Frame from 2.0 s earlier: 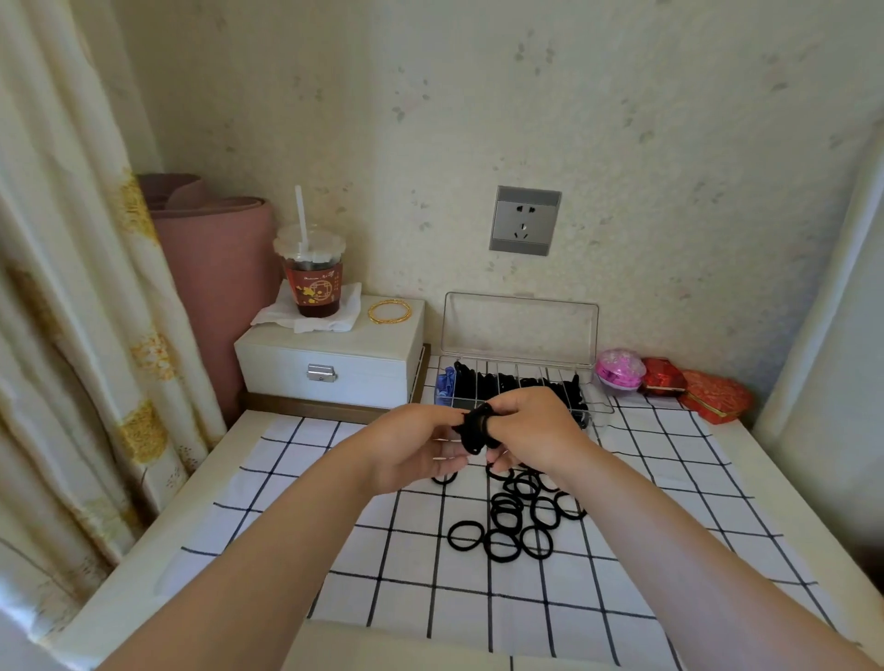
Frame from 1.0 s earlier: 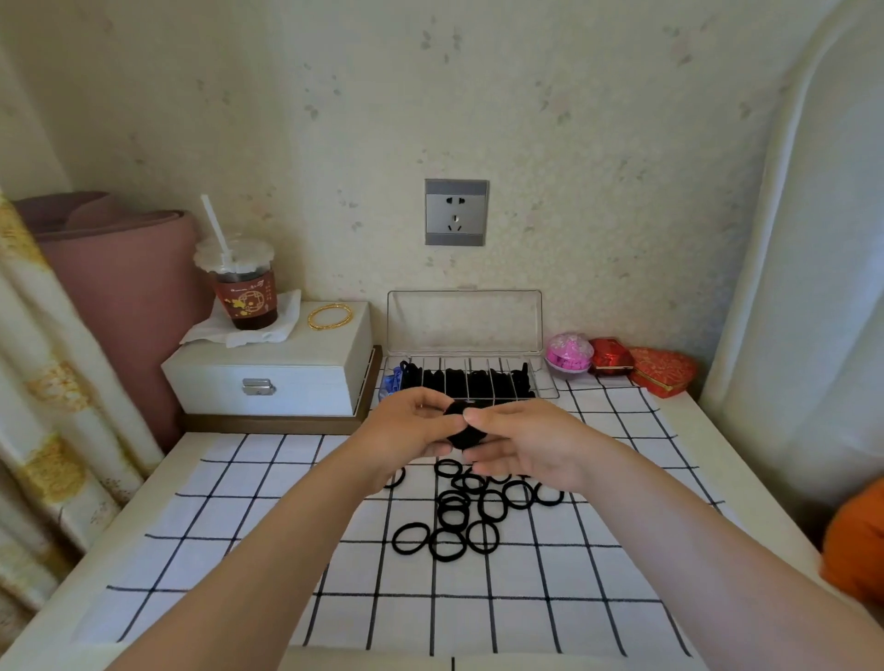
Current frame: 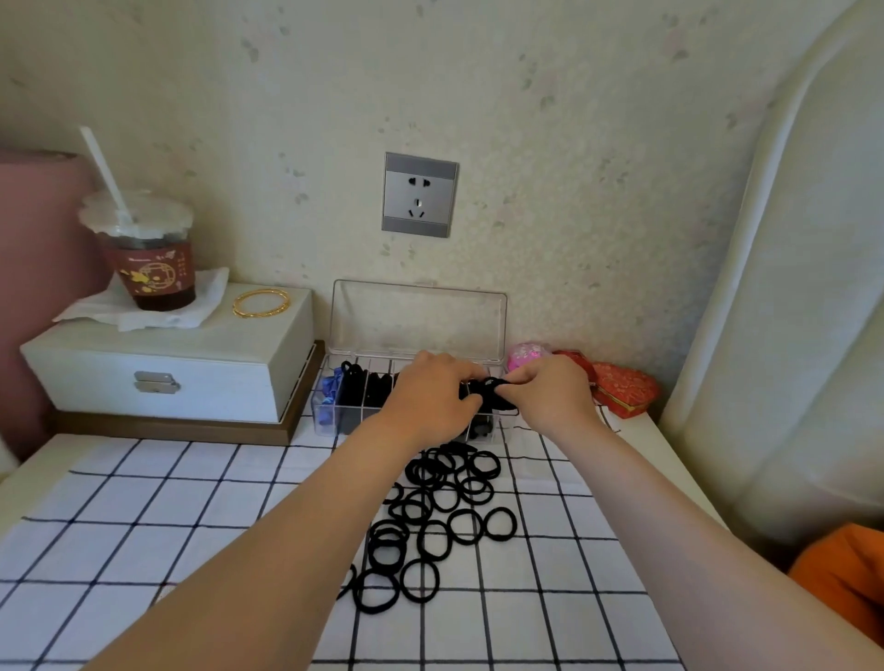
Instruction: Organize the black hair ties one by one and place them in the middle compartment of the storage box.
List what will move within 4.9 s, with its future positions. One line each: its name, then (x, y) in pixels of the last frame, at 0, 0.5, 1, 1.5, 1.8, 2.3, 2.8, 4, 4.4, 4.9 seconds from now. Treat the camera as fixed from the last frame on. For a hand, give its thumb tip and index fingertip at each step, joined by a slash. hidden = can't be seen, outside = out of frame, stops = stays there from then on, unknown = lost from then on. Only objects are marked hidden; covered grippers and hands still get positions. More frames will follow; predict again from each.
bunch of black hair ties: (490, 393) (490, 400) (498, 402) (484, 407) (488, 405) (483, 409) (498, 412) stops
bunch of black hair ties: hidden hidden hidden hidden hidden hidden (472, 459) (479, 464) (474, 470) (476, 480)
left hand: (478, 391)/(487, 367) (504, 406)/(503, 373) (501, 404)/(506, 380) (498, 424)/(501, 390) (499, 421)/(501, 386) (494, 428)/(498, 385) (460, 456)/(474, 440) (329, 470)/(341, 457) (364, 444)/(377, 443) (379, 465)/(387, 461)
right hand: (499, 385)/(496, 387) (510, 394)/(506, 397) (522, 399)/(499, 377) (503, 408)/(492, 408) (514, 400)/(501, 392) (500, 413)/(489, 412) (497, 458)/(475, 458) (496, 457)/(473, 446) (486, 463)/(496, 476) (487, 474)/(490, 481)

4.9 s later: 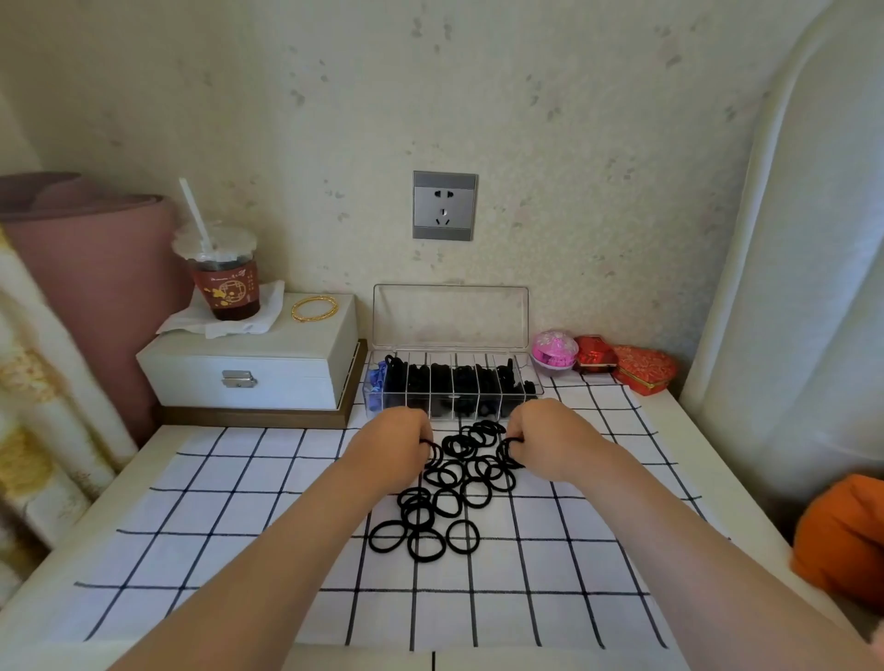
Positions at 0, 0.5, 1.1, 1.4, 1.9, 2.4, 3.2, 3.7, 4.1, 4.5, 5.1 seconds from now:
bunch of black hair ties: (508, 451) (492, 446) (490, 437) (493, 420) (468, 424) (463, 425) (476, 418) (526, 368) (526, 360) (515, 369) (523, 369)
left hand: (424, 441)/(431, 438) (448, 451)/(467, 442) (439, 417)/(442, 423) (446, 420)/(455, 422) (462, 416)/(475, 426) (462, 421)/(477, 417) (470, 407)/(471, 403) (476, 349)/(489, 345) (493, 360)/(503, 348) (509, 366)/(516, 341) (519, 371)/(520, 349)
right hand: (518, 446)/(521, 453) (504, 443)/(481, 434) (493, 435)/(495, 442) (500, 415)/(481, 416) (482, 416)/(458, 409) (463, 422)/(456, 410) (473, 406)/(467, 411) (519, 359)/(522, 360) (521, 356)/(524, 368) (526, 378)/(529, 363) (531, 362)/(525, 332)

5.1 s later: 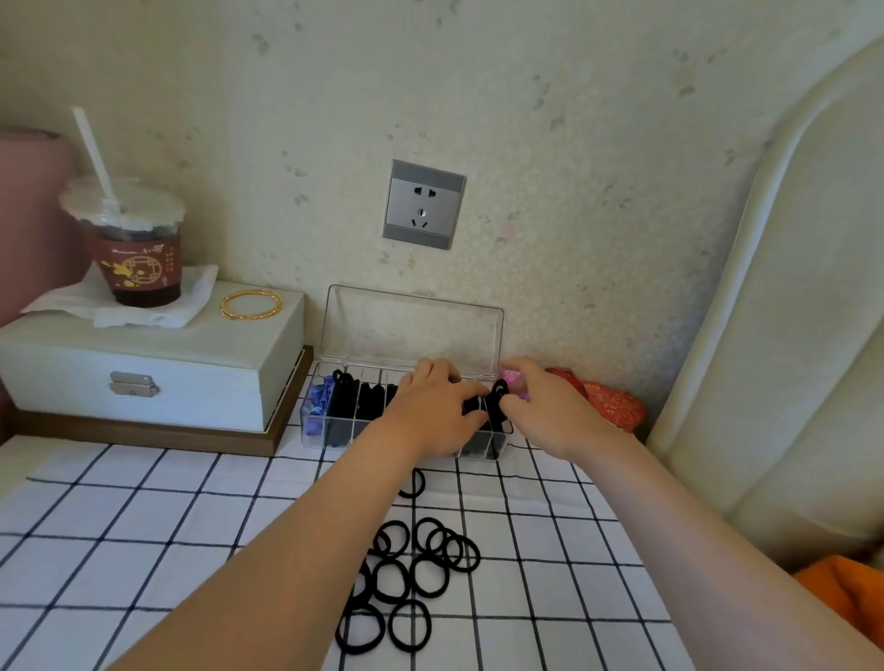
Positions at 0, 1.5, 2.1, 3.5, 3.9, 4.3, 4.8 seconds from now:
bunch of black hair ties: (493, 403) (479, 415) (486, 417) stops
bunch of black hair ties: (445, 545) (445, 545) (434, 547) (439, 516) (462, 540) (449, 544) (448, 548)
left hand: (488, 405)/(491, 378) (470, 420)/(478, 390) (383, 526)/(404, 506) (343, 549)/(370, 534) (341, 521)/(360, 520) (348, 549)/(372, 536) (347, 526)/(367, 529)
right hand: (502, 395)/(498, 360) (497, 421)/(474, 409) (443, 533)/(433, 523) (447, 501)/(414, 493) (468, 524)/(445, 515) (455, 530)/(437, 536) (458, 530)/(432, 535)

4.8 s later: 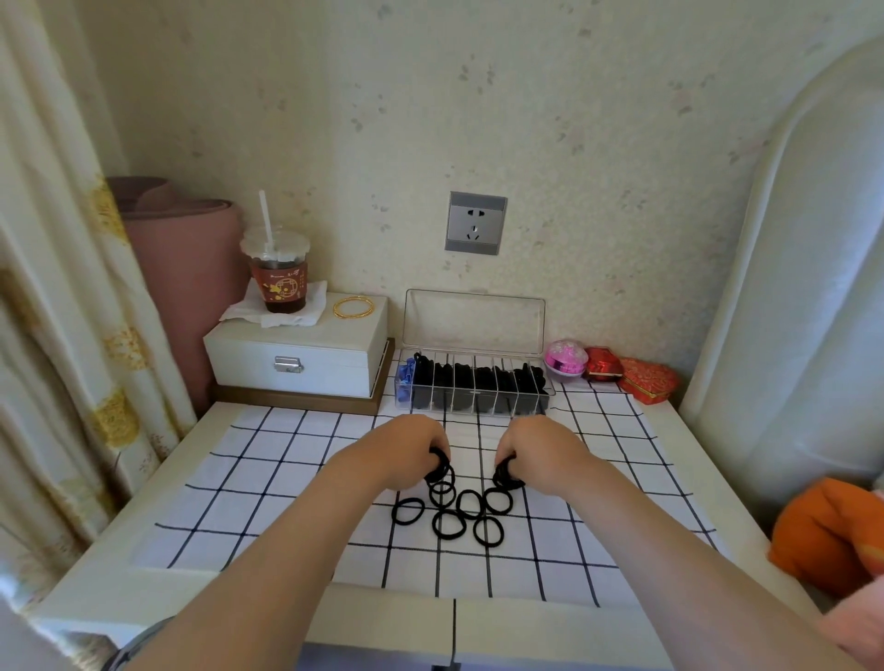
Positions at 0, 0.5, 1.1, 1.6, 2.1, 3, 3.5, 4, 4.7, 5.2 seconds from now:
bunch of black hair ties: (507, 473) (495, 480) (493, 478) (490, 521) (479, 495) (441, 443) (443, 442) (445, 428) (476, 378) (489, 362)
left hand: (435, 452)/(449, 457) (450, 485)/(478, 493) (444, 485)/(455, 483) (413, 487)/(425, 488) (402, 477)/(415, 469) (430, 446)/(445, 445) (454, 432)/(467, 431) (446, 416)/(465, 412) (463, 351)/(476, 367) (449, 352)/(469, 337)
right hand: (514, 461)/(494, 466) (505, 466)/(473, 470) (506, 464)/(490, 471) (497, 508)/(476, 514) (495, 477)/(474, 487) (460, 443)/(435, 444) (449, 439)/(449, 438) (450, 411)/(451, 414) (475, 373)/(479, 372) (484, 361)/(491, 362)

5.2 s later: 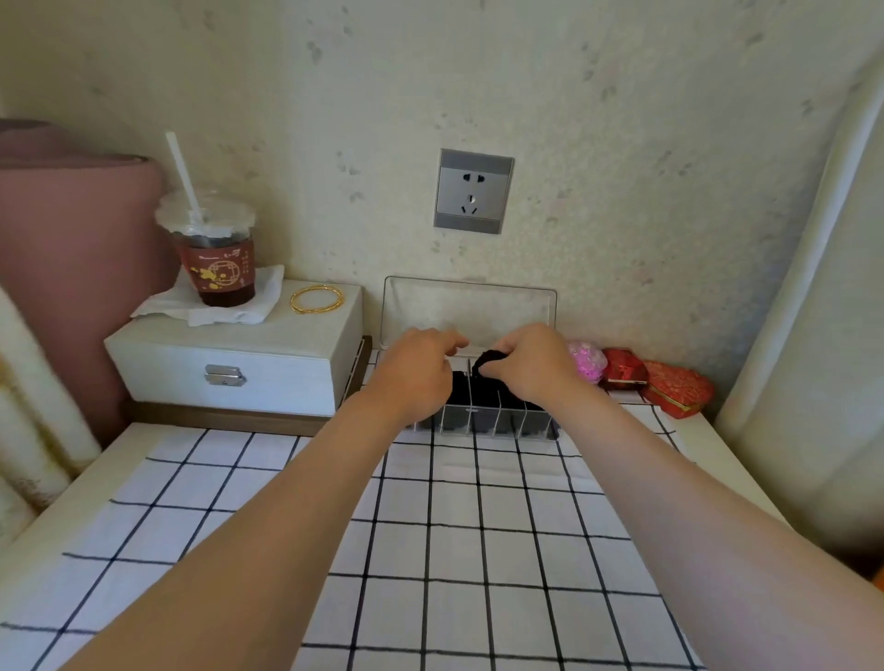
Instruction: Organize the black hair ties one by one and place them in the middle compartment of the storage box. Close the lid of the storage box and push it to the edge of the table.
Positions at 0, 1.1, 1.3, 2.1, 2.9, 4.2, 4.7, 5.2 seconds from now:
bunch of black hair ties: (489, 369) (463, 379) (470, 382) (476, 382) (495, 368) (510, 363) stops
left hand: (438, 357)/(464, 338) (451, 373)/(472, 357) (467, 380)/(482, 358) (467, 379)/(482, 356) (431, 368)/(458, 340) (376, 400)/(409, 373) (427, 408)/(425, 347) (412, 394)/(424, 351)
right hand: (482, 368)/(491, 370) (478, 401)/(495, 421) (487, 382)/(499, 408) (483, 392)/(482, 404) (502, 380)/(480, 392) (548, 399)/(537, 365) (541, 423)/(527, 362) (523, 406)/(518, 351)

